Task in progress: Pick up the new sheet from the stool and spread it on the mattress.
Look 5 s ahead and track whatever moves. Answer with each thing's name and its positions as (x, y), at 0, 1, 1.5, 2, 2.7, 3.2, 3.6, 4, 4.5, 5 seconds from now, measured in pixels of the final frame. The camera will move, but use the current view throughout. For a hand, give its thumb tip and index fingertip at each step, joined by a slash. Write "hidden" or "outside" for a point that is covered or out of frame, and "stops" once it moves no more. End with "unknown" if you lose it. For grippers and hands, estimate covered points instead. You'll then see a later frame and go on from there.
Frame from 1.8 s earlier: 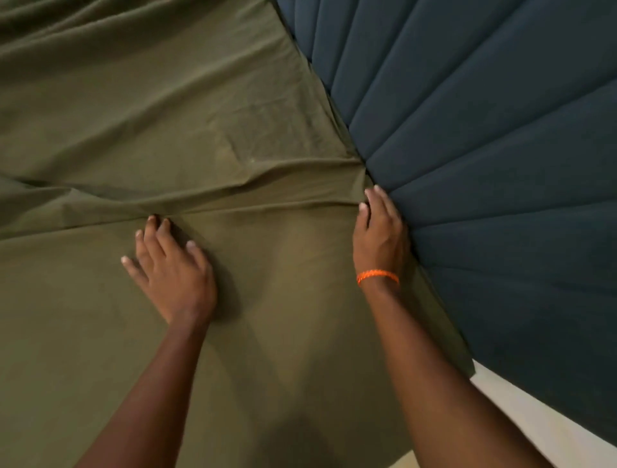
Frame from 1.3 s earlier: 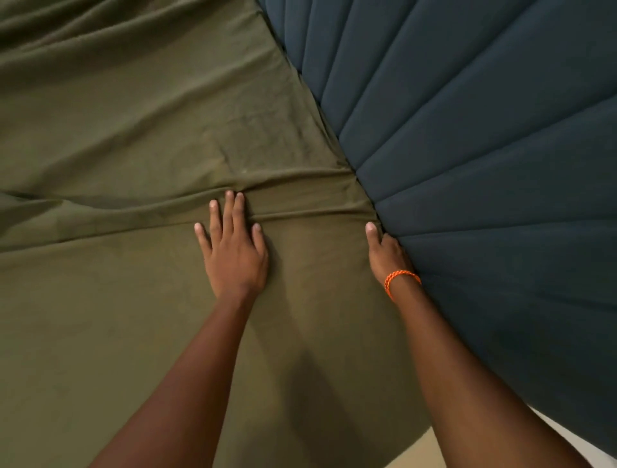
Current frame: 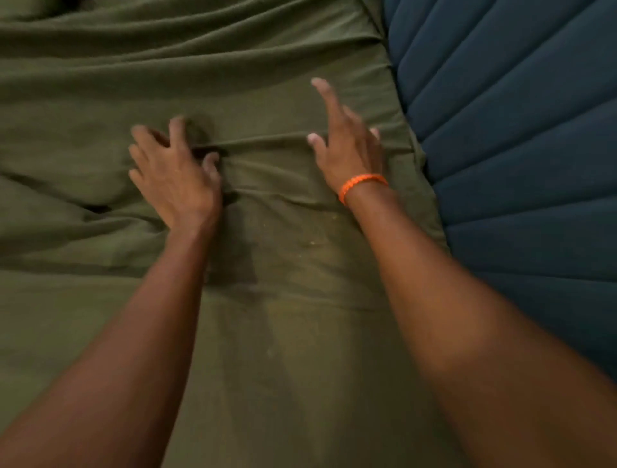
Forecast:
olive green bed sheet: (241, 232) (225, 105) (242, 77) (241, 60) (244, 48) (213, 71) (170, 132) (189, 174) (202, 210) outside
left hand: (203, 156)/(184, 136) outside outside outside outside outside (114, 66)/(85, 31) (115, 48)/(96, 16) (165, 119)/(156, 84) (32, 281)/(4, 245)
right hand: (314, 138)/(312, 103) outside outside outside outside (239, 4)/outside (236, 2)/outside (305, 49)/(319, 20) (352, 79)/(378, 59) (53, 272)/(56, 224)

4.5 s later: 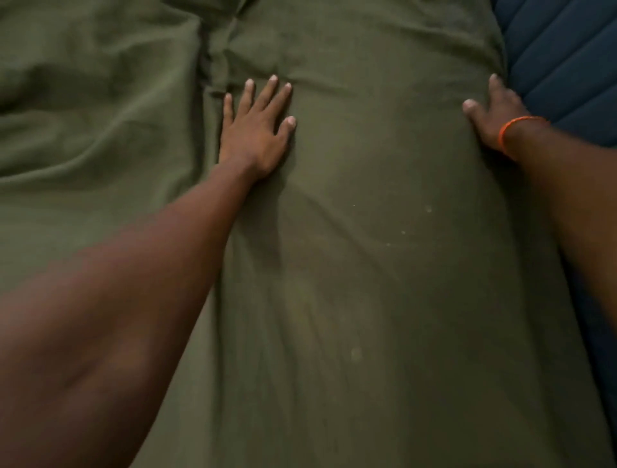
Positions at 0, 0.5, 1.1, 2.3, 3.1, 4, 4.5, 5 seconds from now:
olive green bed sheet: (289, 212) (139, 195) (95, 227) (178, 436) outside hidden outside outside
left hand: (289, 118)/(286, 87) (147, 246)/(133, 208) (71, 227)/(62, 187) outside/(354, 433) outside outside outside outside
right hand: (470, 104)/(497, 89) (166, 241)/(177, 197) (126, 216)/(134, 177) (379, 433)/(403, 392) outside outside outside outside

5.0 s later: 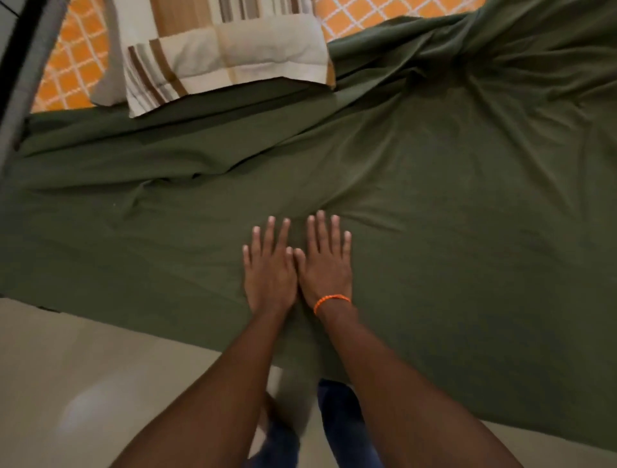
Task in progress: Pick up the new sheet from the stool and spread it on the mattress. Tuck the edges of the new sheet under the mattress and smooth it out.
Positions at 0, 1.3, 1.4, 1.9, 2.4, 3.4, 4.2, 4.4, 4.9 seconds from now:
olive green bed sheet: (386, 203) (91, 156) (52, 157) (430, 219) stops
left hand: (286, 250)/(281, 221) (71, 187)/(64, 152) (45, 190)/(41, 157) outside outside outside outside outside outside
right hand: (302, 249)/(318, 219) (90, 197)/(87, 151) (65, 203)/(67, 157) outside outside outside outside outside outside

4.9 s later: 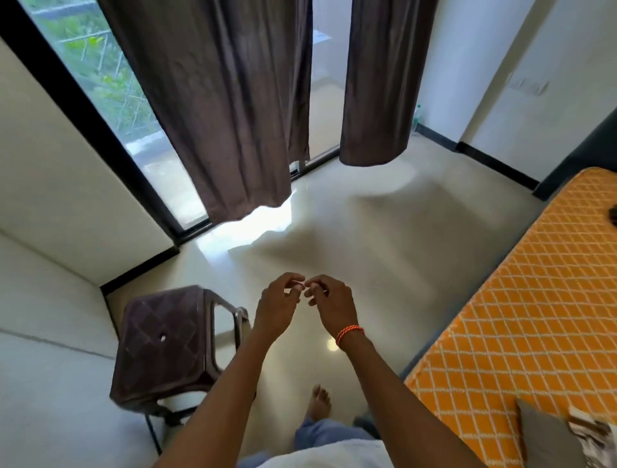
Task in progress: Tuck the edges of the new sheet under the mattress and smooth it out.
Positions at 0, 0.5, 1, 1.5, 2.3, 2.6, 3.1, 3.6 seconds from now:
left hand: (297, 286)/(304, 282) (364, 186)/(371, 185) (455, 149)/(464, 152) (554, 126)/(564, 129) outside outside outside outside
right hand: (316, 287)/(305, 289) (392, 182)/(383, 180) (478, 146)/(471, 143) (581, 123)/(573, 120) outside outside outside outside

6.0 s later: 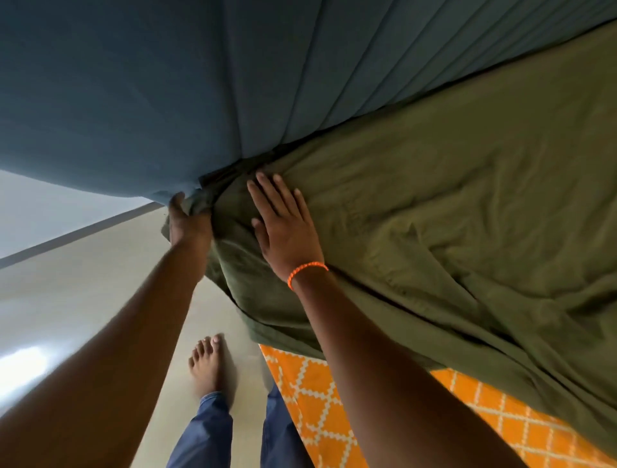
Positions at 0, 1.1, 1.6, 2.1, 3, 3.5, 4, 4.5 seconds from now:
olive green bed sheet: (453, 222) (481, 268) (527, 327) (486, 398) (453, 396) (464, 403) (516, 423) outside
right hand: (260, 219)/(257, 183) (535, 384)/(509, 352) unknown

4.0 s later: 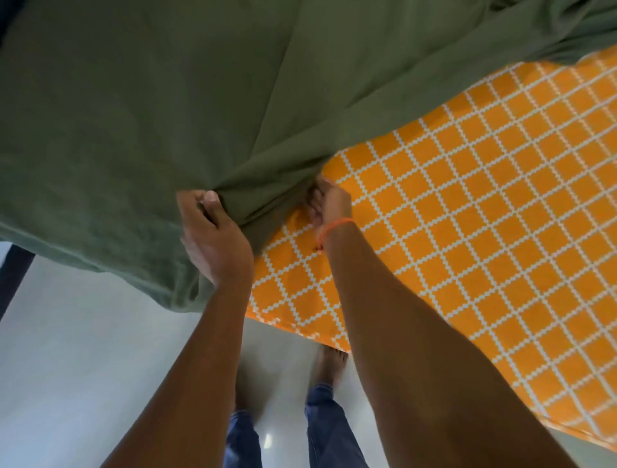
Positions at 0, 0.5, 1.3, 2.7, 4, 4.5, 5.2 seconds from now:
olive green bed sheet: (202, 116) (245, 136) (245, 130) (377, 181) (379, 197) stops
left hand: (202, 199)/(209, 205) (307, 230)/(309, 228) (306, 240)/(319, 247) outside outside (286, 455)/(301, 441) (55, 265)/(57, 257)
right hand: (313, 175)/(309, 172) (313, 333)/(307, 329) (385, 180)/(355, 180) outside outside (313, 429)/(306, 432) (71, 259)/(63, 266)

